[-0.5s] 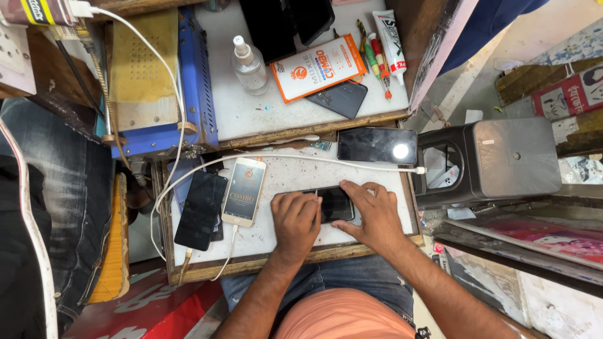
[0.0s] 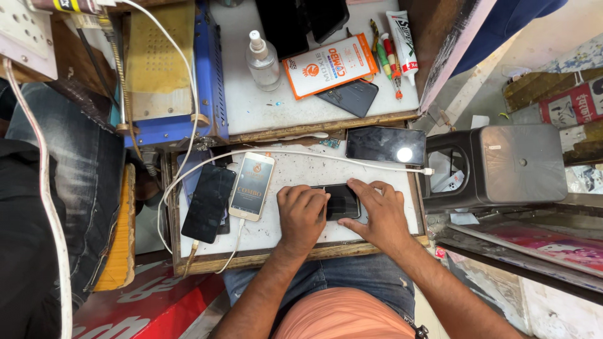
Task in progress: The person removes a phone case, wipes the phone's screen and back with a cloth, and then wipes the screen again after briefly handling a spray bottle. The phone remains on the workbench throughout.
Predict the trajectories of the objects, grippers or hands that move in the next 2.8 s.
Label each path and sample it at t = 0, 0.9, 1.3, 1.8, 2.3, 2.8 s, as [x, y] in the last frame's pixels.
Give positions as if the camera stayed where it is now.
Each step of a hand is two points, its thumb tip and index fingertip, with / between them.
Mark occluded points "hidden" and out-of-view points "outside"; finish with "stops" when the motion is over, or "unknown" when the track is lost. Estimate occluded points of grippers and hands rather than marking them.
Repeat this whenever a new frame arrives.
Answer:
small clear plastic dropper: [324, 190] hidden hidden hidden [246, 115] [240, 106]
left hand: [324, 196]/[321, 198] [294, 198]/[291, 199] [296, 195]/[294, 193] [300, 194]/[295, 193] [262, 132]/[238, 109] [270, 210]/[266, 202]

